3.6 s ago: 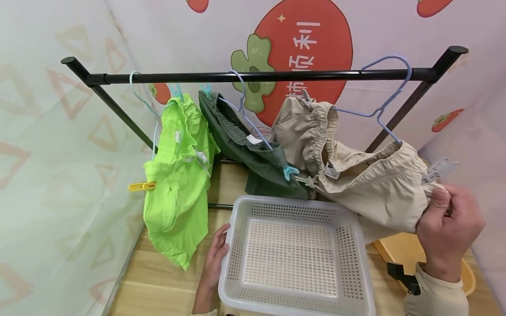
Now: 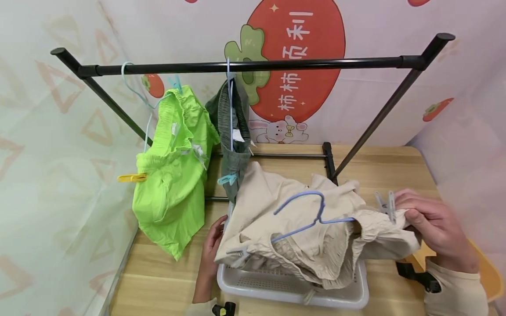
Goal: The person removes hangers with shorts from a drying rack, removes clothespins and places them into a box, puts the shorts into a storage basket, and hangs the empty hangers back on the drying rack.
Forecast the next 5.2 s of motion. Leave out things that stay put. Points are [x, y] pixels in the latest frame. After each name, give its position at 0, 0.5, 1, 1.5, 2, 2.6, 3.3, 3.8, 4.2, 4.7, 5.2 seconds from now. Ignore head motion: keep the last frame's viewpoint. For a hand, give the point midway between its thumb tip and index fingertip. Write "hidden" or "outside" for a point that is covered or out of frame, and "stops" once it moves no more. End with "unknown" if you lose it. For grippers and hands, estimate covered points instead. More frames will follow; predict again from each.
beige shorts: [304, 230] [291, 231] [295, 228] [301, 224] [303, 225] stops
blue wire hanger: [319, 220] [289, 217] [296, 205] [302, 199] [303, 203] [302, 209] [305, 215] stops
gray clothespin: [387, 206] [354, 208] [356, 207] [360, 208] [358, 212] [355, 218] [355, 227] [357, 231] [359, 229] [381, 220] [406, 219]
gray clothespin: [239, 255] [219, 249] [226, 232] [236, 221] [238, 225] [237, 228] stops
right hand: [404, 217] [370, 216] [370, 218] [374, 221] [373, 227] [365, 224] [359, 221] [364, 228] [370, 226] [391, 218] [419, 219]

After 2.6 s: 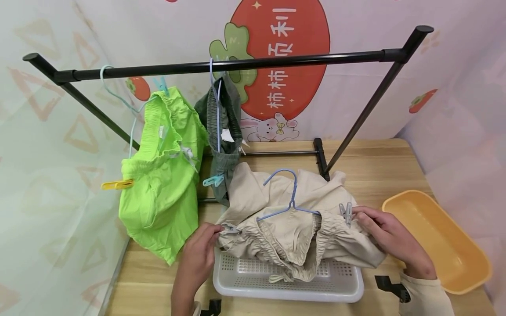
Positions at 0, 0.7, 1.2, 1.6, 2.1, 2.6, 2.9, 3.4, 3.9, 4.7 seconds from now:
gray clothespin: [346, 212] [347, 221] [349, 225] [351, 223] [372, 213] [396, 210] [400, 213] hidden hidden [370, 203]
orange plastic box: [435, 241] [435, 241] [435, 241] [435, 241] [435, 241] [435, 241] [435, 241] [433, 241] [409, 227] [407, 226]
right hand: [357, 217] [351, 215] [356, 221] [361, 219] [382, 210] [408, 209] [411, 213] [392, 212] [370, 200] [312, 223]

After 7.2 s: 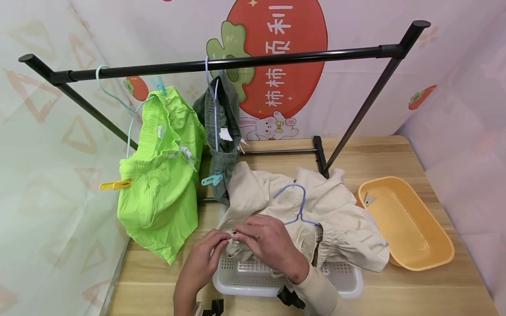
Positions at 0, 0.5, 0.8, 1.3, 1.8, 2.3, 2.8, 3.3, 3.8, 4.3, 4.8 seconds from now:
gray clothespin: [237, 233] [242, 233] [270, 232] [350, 210] [393, 209] [378, 210] stops
left hand: [229, 243] [230, 242] [230, 242] [229, 240] [231, 235] [231, 237] [233, 236] [246, 240] [243, 239] [246, 237] [250, 234]
right hand: [233, 236] [238, 239] [271, 239] [362, 215] [404, 211] [394, 213] [354, 236] [344, 236] [344, 234] [346, 232] [346, 230]

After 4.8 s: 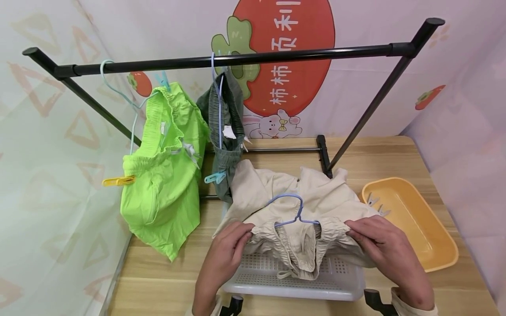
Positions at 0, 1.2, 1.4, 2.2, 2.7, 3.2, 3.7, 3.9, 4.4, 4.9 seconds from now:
blue wire hanger: [298, 219] [292, 226] [289, 227] [281, 226] [287, 225] [280, 225] [289, 224] [293, 224] [307, 217] [342, 210]
left hand: [253, 233] [251, 236] [247, 236] [236, 234] [233, 234] [242, 234] [250, 235] [252, 235] [250, 239] [244, 238]
right hand: [350, 232] [367, 233] [375, 232] [407, 223] [395, 221] [395, 217] [376, 228] [370, 235] [388, 229] [433, 226]

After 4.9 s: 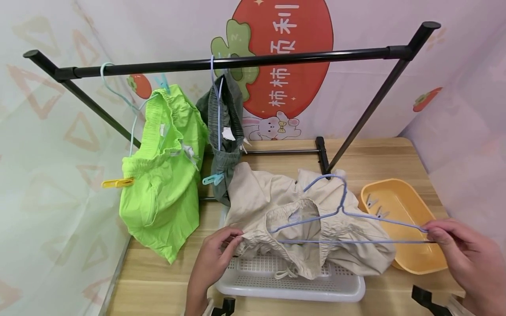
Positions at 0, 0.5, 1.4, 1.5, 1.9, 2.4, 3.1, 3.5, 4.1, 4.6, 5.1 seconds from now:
blue wire hanger: [341, 212] [384, 166] [358, 94] [353, 99] [352, 102] [357, 100] [351, 98] stops
left hand: [244, 240] [239, 240] [241, 241] [241, 241] [240, 240] [231, 237] [258, 220] [266, 201] [257, 190] [251, 191] [255, 189]
right hand: [431, 227] [460, 214] [423, 158] [419, 158] [413, 163] [418, 172] [382, 211] [351, 201] [345, 204] stops

